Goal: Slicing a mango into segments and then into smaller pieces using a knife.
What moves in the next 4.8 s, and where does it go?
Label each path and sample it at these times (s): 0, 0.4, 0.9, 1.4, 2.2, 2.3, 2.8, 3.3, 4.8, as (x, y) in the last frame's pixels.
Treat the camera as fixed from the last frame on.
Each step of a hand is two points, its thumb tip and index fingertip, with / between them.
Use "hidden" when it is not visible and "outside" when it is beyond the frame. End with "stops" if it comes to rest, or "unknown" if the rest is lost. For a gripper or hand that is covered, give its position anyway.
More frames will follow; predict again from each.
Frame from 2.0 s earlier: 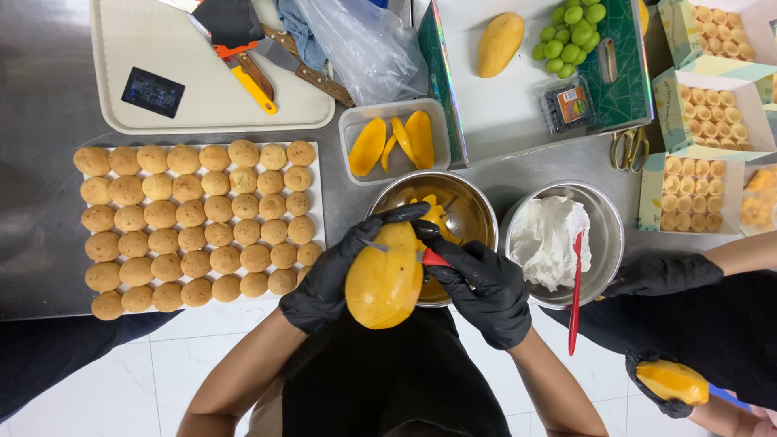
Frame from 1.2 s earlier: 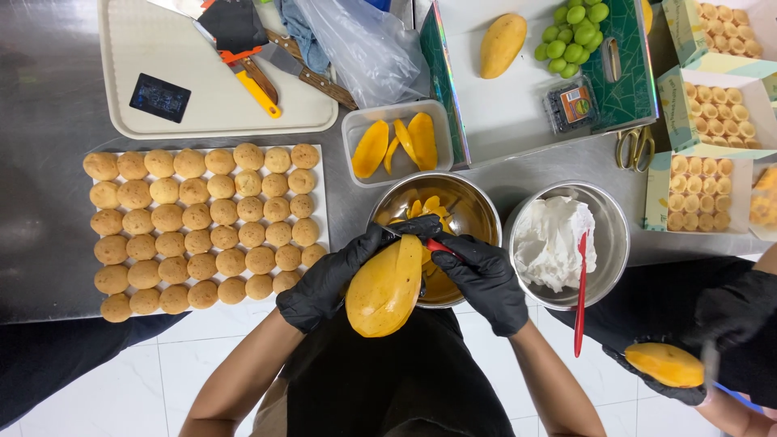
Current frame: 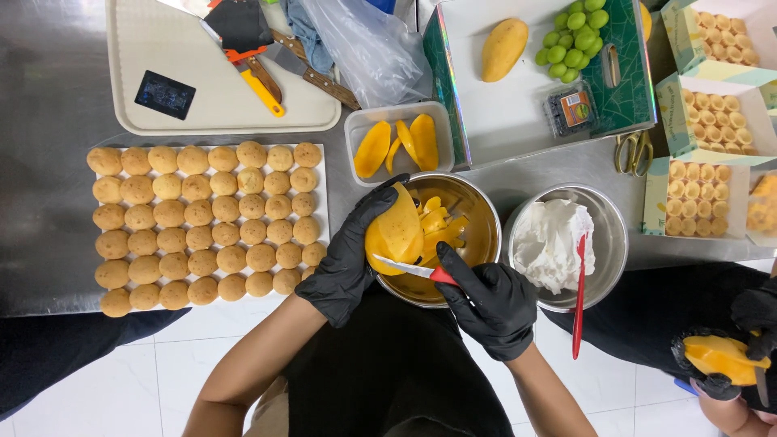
yellow mango: (393, 233) (397, 239) (396, 252) (395, 271) (398, 277) (401, 267) (391, 247) (396, 245) (376, 243)
red-handled paring knife: (427, 272) (422, 269) (434, 273) (438, 268) (453, 231) (469, 227) (426, 286) (430, 275) (460, 252)
left hand: (387, 200)/(405, 183) (393, 209)/(410, 190) (394, 224)/(415, 200) (395, 232)/(421, 217) (406, 244)/(427, 217) (406, 236)/(419, 213) (392, 211)/(408, 198) (397, 207)/(412, 198) (370, 204)/(399, 205)
right hand: (442, 278)/(447, 248) (437, 275)/(441, 245) (447, 279)/(451, 248) (450, 276)/(454, 243) (472, 251)/(463, 232) (475, 242)/(444, 224) (438, 294)/(439, 253) (448, 278)/(452, 246) (461, 271)/(460, 238)

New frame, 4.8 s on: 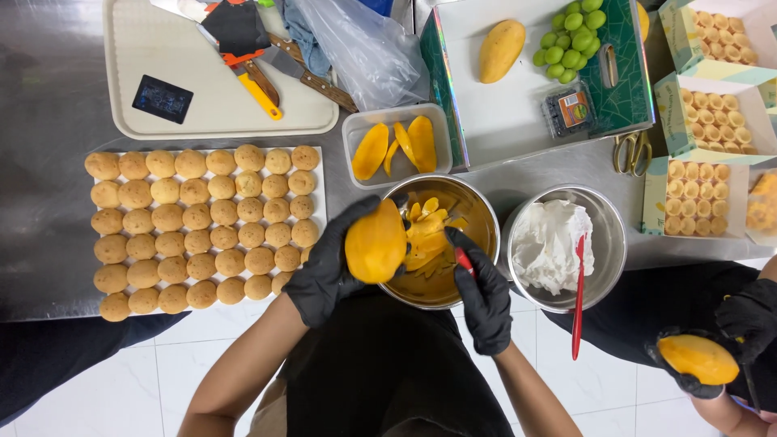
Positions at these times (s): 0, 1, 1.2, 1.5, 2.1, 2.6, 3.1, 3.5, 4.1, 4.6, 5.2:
yellow mango: (375, 243) (378, 218) (381, 222) (381, 228) (373, 218) (385, 225) (383, 232) (381, 232) (374, 248) (383, 251) (385, 253)
red-handled paring knife: (459, 251) (412, 269) (413, 267) (413, 266) (420, 260) (419, 257) (425, 258) (427, 250) (423, 254) (425, 249) (426, 246)
left hand: (368, 204)/(397, 205) (351, 172)/(389, 166) (356, 175)/(393, 173) (355, 179)/(390, 178) (356, 164)/(385, 163) (372, 172)/(399, 174) (369, 180)/(400, 179) (360, 178)/(392, 176) (373, 184)/(412, 196) (379, 188)/(421, 199) (365, 191)/(409, 206)
right hand: (460, 270)/(458, 237) (427, 279)/(427, 249) (426, 277)/(427, 250) (426, 274)/(427, 247) (439, 268)/(437, 236) (434, 263)/(434, 231) (440, 266)/(438, 233) (437, 259)/(440, 227) (436, 265)/(436, 232) (431, 261)/(437, 234) (428, 254)/(433, 229)

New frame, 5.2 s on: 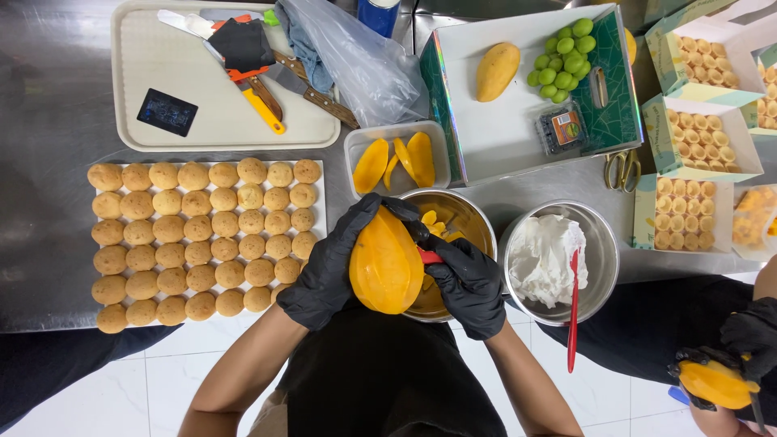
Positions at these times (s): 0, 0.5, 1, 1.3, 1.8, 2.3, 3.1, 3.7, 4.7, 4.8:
yellow mango: (386, 262) (388, 255) (385, 237) (383, 224) (365, 190) (394, 196) (378, 196) (384, 210) stops
red-handled paring knife: (425, 256) (425, 246) (415, 220) (410, 198) (438, 153) (456, 164) (413, 248) (416, 251) (418, 245) (417, 243)
left hand: (368, 202)/(409, 217) (357, 192)/(401, 211) (360, 183)/(389, 184) (371, 167)/(396, 161) (356, 155)/(368, 136) (377, 175)/(378, 132) (367, 153)/(402, 149) (374, 169)/(407, 155) (372, 173)/(399, 159) (371, 172)/(398, 157)
right hand: (426, 264)/(432, 240) (427, 253)/(428, 235) (422, 233)/(422, 215) (416, 214)/(415, 195) (446, 174)/(448, 162) (440, 191)/(417, 175) (430, 262)/(433, 244) (429, 262)/(432, 237) (431, 255)/(437, 229) (429, 254)/(435, 228)

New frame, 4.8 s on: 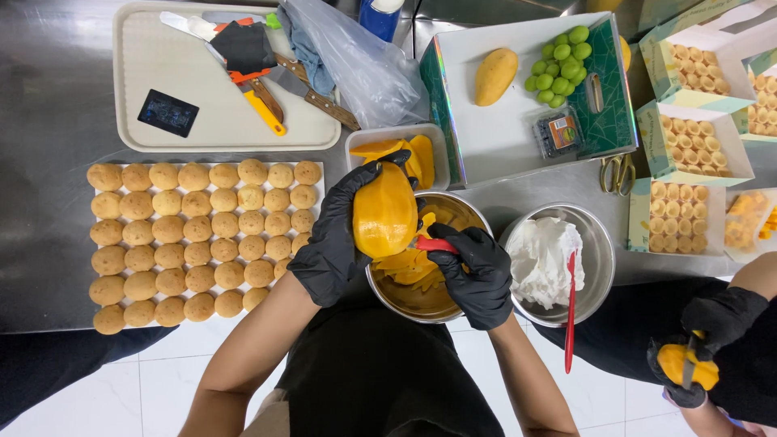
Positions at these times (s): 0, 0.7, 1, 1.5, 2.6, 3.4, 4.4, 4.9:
yellow mango: (384, 212) (383, 217) (384, 220) (389, 218) (391, 232) (387, 252) (386, 236) (374, 189)
red-handled paring knife: (419, 243) (421, 240) (422, 242) (424, 238) (428, 239) (431, 237) (429, 198) (397, 223)
left hand: (374, 172)/(400, 158) (374, 175)/(401, 168) (375, 178)/(404, 168) (378, 174)/(401, 159) (378, 183)/(409, 177) (388, 203)/(417, 205) (379, 187)/(404, 173) (355, 155)/(375, 145)
right hand: (430, 253)/(437, 228) (434, 249)/(440, 224) (438, 249)/(445, 224) (433, 246)/(438, 221) (434, 247)/(439, 223) (443, 247)/(446, 219) (446, 212)/(451, 195) (411, 240)/(411, 212)

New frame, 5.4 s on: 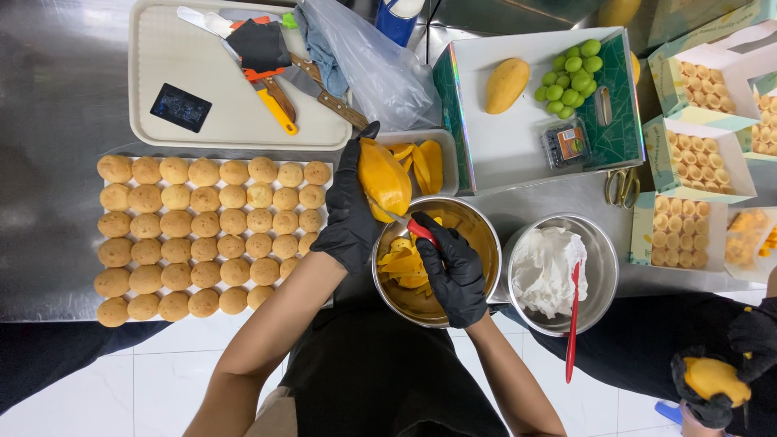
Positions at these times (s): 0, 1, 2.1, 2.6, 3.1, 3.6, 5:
yellow mango: (384, 181) (386, 181) (391, 187) (391, 187) (391, 186) (394, 190) (392, 199)
red-handled paring knife: (408, 225) (409, 219) (408, 216) (403, 210) stops
left hand: (355, 143)/(374, 128) (350, 151)/(368, 130) (373, 163)/(390, 153) (370, 163)/(386, 151) (367, 163)/(384, 150) (374, 164)/(388, 153) (382, 166)/(401, 166)
right hand: (420, 246)/(420, 218) (417, 239)/(423, 214) (421, 235)/(425, 214) (416, 231)/(421, 213) stops

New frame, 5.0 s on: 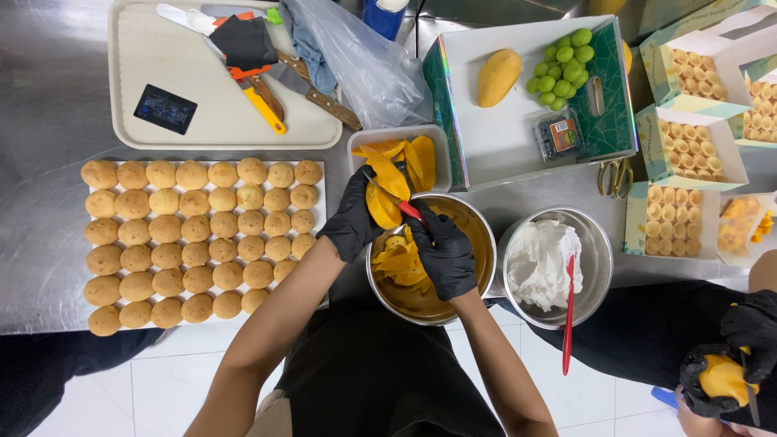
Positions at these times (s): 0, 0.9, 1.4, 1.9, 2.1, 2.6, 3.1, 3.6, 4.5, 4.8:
yellow mango: (385, 194) (380, 202) (367, 184) (391, 194) (407, 208) (408, 217) (411, 231) (412, 239) (412, 254) (407, 236)
red-handled paring knife: (401, 204) (433, 198) (395, 250) (423, 246) (412, 248) (427, 250) (432, 246) (433, 244) (441, 239) (438, 219)
left hand: (374, 161)/(393, 160) (374, 170)/(396, 168) (358, 137)/(379, 129) (388, 149)/(399, 140) (409, 162)/(417, 155) (415, 175)/(419, 169) (421, 188)/(427, 182) (420, 192)/(436, 193) (420, 203)/(441, 208) (407, 174)/(425, 181)
right hand: (412, 221)/(418, 201) (440, 224)/(438, 212) (412, 262)/(415, 229) (443, 260)/(443, 226) (437, 264)/(435, 229) (449, 263)/(447, 231) (453, 259)/(451, 228) (453, 261)/(451, 230) (456, 256)/(452, 228) (452, 240)/(452, 219)

